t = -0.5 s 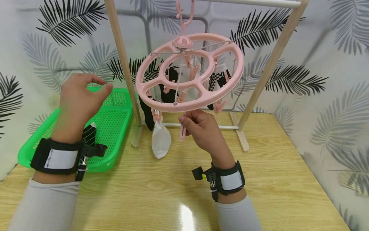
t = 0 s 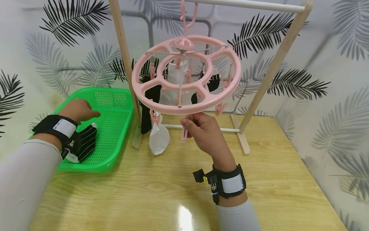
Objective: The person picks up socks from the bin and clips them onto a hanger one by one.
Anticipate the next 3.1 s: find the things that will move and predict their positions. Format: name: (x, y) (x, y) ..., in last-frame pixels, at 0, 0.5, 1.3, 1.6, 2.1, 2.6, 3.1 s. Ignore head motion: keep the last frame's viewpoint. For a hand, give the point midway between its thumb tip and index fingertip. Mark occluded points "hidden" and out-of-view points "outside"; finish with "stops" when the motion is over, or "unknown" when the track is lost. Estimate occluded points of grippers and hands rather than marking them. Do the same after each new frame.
black striped sock with white trim: (84, 143) (92, 144) (99, 127) (110, 111) (139, 124) (163, 146) (170, 151)
left hand: (103, 113) (103, 128) (108, 108) (111, 97) (136, 108) (166, 133) (178, 139)

